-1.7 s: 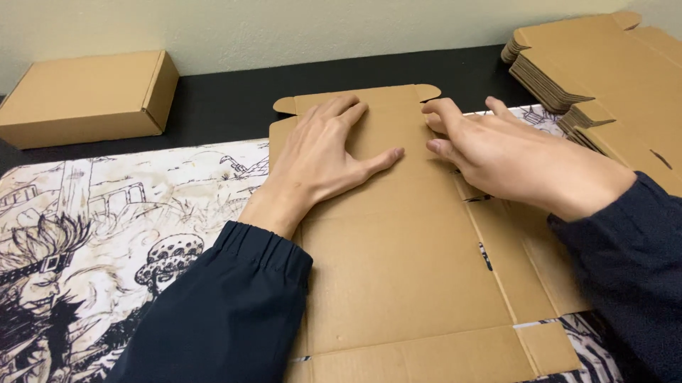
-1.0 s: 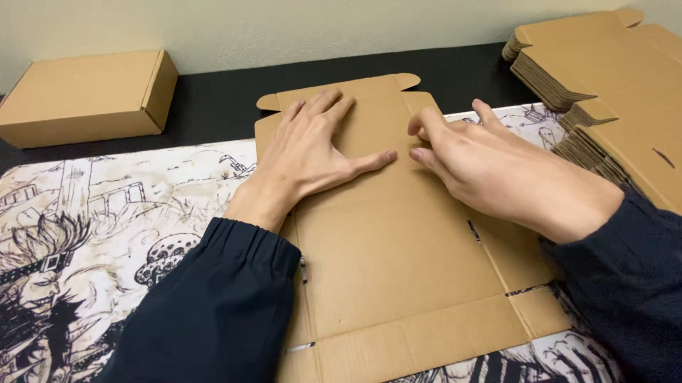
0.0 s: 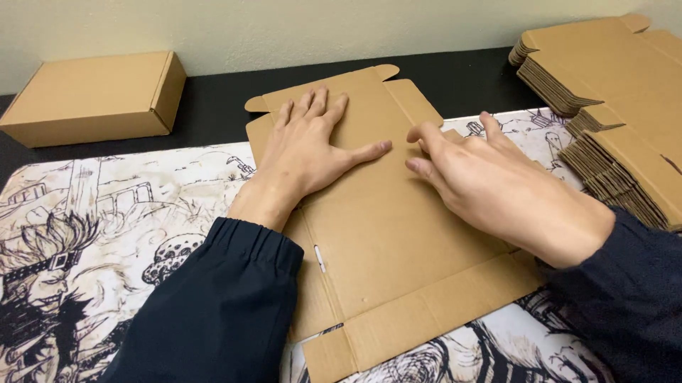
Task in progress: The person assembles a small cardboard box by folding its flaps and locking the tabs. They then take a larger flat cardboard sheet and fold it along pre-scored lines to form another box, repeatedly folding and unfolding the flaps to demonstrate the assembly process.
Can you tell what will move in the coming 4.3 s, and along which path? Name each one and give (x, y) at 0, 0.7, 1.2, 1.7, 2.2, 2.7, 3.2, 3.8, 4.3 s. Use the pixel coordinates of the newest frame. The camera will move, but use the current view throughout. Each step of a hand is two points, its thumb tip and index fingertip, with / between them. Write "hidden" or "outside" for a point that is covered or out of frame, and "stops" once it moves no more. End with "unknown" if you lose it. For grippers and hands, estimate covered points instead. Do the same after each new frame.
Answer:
flat die-cut cardboard box blank: (375, 200) (373, 185) (379, 189) (374, 176) (375, 168) (375, 178) (375, 178) (370, 178) (346, 188)
left hand: (389, 145)/(346, 102) (387, 157)/(341, 92) (398, 162)/(335, 105) (387, 161)/(334, 111) (377, 140)/(338, 112) (374, 146)/(339, 114) (357, 145)/(351, 105) (353, 146)/(354, 112) (338, 136)/(349, 116)
right hand: (410, 166)/(420, 156) (406, 163)/(411, 134) (392, 179)/(396, 131) outside/(259, 216) outside/(213, 329) (366, 208)/(357, 129) (353, 239)/(354, 129) (360, 241)/(357, 138) (366, 213)/(350, 139)

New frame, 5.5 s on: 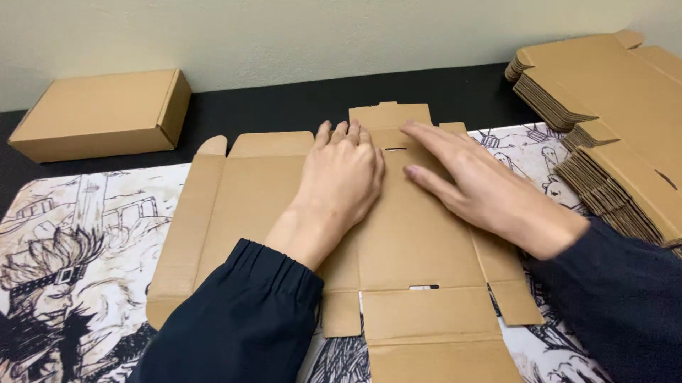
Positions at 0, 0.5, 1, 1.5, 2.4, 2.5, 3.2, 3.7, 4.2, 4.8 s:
flat die-cut cardboard box blank: (347, 217) (347, 218) (348, 219) (346, 220) (344, 216) (345, 215) (346, 200) (344, 194) stops
left hand: (382, 152)/(364, 128) (398, 156)/(394, 132) (395, 154)/(394, 138) (411, 165)/(415, 142) (426, 177)/(425, 145) (425, 177)/(425, 144) (414, 187)/(398, 133) (422, 263)/(397, 172) (420, 265)/(397, 174) (411, 261)/(399, 174)
right hand: (408, 174)/(402, 132) (406, 154)/(399, 129) (424, 176)/(416, 146) (446, 164)/(450, 158) (484, 262)/(443, 171) (489, 276)/(444, 171) (489, 243)/(456, 165) (465, 244)/(437, 160) (462, 250)/(434, 164) (468, 290)/(429, 180)

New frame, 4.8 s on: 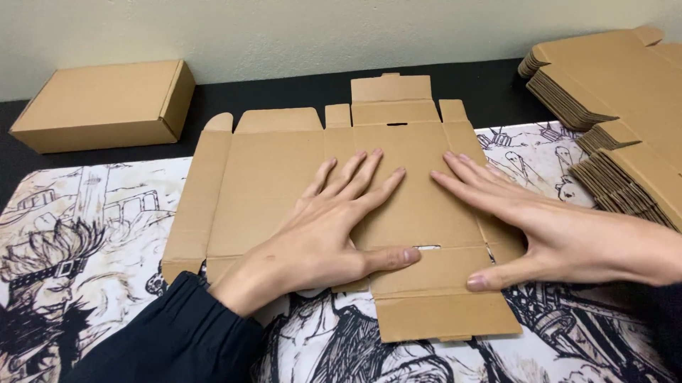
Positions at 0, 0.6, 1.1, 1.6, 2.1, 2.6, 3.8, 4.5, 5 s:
flat die-cut cardboard box blank: (350, 187) (348, 183) (356, 186) (368, 184) (370, 183) (369, 184) (371, 183) (380, 190) (379, 190)
left hand: (415, 257)/(405, 168) (415, 252)/(403, 162) (434, 271)/(410, 164) (450, 299)/(430, 180) (468, 315)/(511, 293) (432, 277)/(439, 214) (416, 263)/(419, 198) (432, 281)/(436, 214) (434, 282)/(438, 215)
right hand: (473, 288)/(435, 174) (389, 293)/(385, 191) (450, 231)/(437, 154) (419, 124)/(422, 98) (423, 123)/(427, 95) (423, 125)/(429, 97) (432, 123)/(457, 135) (448, 118)/(473, 117) (425, 111)/(441, 112)

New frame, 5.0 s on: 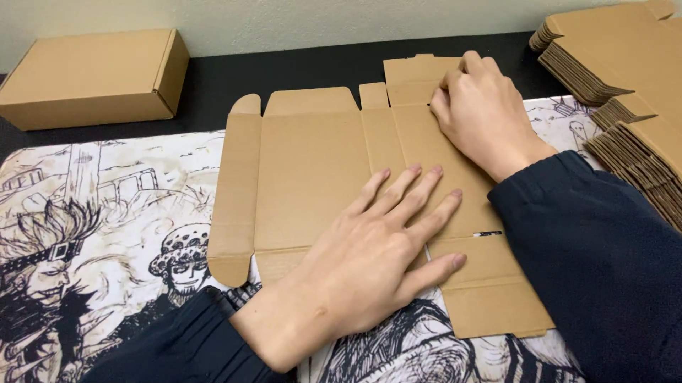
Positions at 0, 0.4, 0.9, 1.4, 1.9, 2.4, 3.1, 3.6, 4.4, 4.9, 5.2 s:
left hand: (460, 264)/(460, 196) (460, 263)/(462, 196) (464, 268)/(488, 220) (466, 272)/(494, 231) (467, 267)/(485, 231) (464, 268)/(482, 239) (455, 268)/(480, 247) (401, 232)/(471, 229) (314, 134)/(308, 143) (314, 136)/(307, 108) (291, 105)/(302, 111)
right hand: (438, 90)/(453, 91) (424, 93)/(435, 104) (402, 103)/(398, 94) (393, 113)/(384, 94) (406, 107)/(394, 88) (407, 106)/(393, 87) (397, 114)/(385, 86) (385, 119)/(378, 112) (367, 131)/(359, 114) (366, 128)/(360, 115) (301, 157)/(321, 128)

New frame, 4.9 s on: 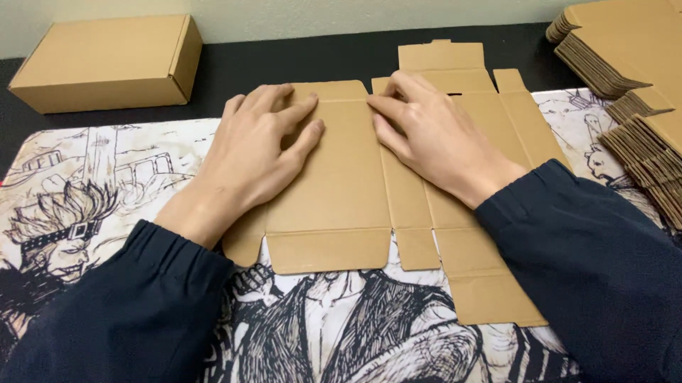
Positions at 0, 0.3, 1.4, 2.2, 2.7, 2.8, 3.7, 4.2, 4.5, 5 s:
flat die-cut cardboard box blank: (403, 160) (401, 159) (401, 159) (407, 159) (391, 151) (389, 151) (358, 141) (343, 134) stops
left hand: (320, 124)/(313, 96) (297, 92)/(308, 99) (293, 83)/(312, 91) (330, 121)/(316, 91) (340, 117)/(326, 123) (383, 116)/(371, 91) (398, 174)/(365, 105) (401, 192)/(360, 102) stops
right hand: (372, 117)/(366, 104) (307, 145)/(327, 117) (231, 230)/(255, 139) (395, 221)/(358, 166) (376, 219)/(351, 173) (375, 221)/(355, 178) (436, 201)/(415, 126) (488, 185)/(452, 108) stops

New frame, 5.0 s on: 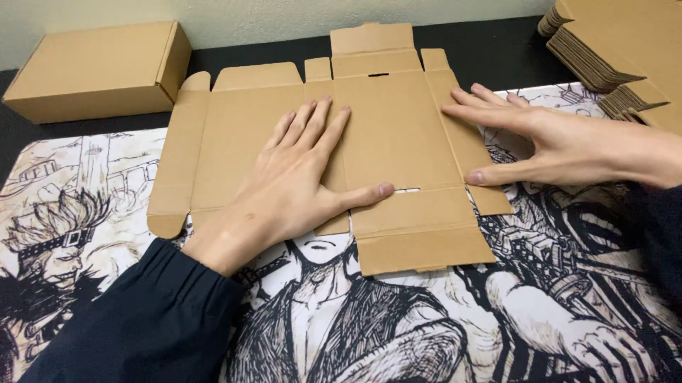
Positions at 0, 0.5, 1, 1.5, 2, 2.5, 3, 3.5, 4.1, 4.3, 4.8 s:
left hand: (388, 190)/(346, 107) (388, 189)/(344, 108) (392, 187)/(343, 106) (367, 199)/(340, 99) (358, 196)/(339, 104) (358, 197)/(340, 104) (360, 197)/(339, 104) (346, 197)/(343, 110) (350, 199)/(344, 111) (356, 199)/(344, 111) (360, 200)/(349, 110)
right hand: (475, 182)/(439, 107) (463, 184)/(435, 103) (417, 188)/(429, 100) (461, 189)/(441, 92) (468, 182)/(445, 95) (447, 230)/(412, 124) (403, 236)/(374, 145) (364, 240)/(337, 171) (347, 242)/(333, 151) (377, 243)/(357, 143) (432, 237)/(404, 110)

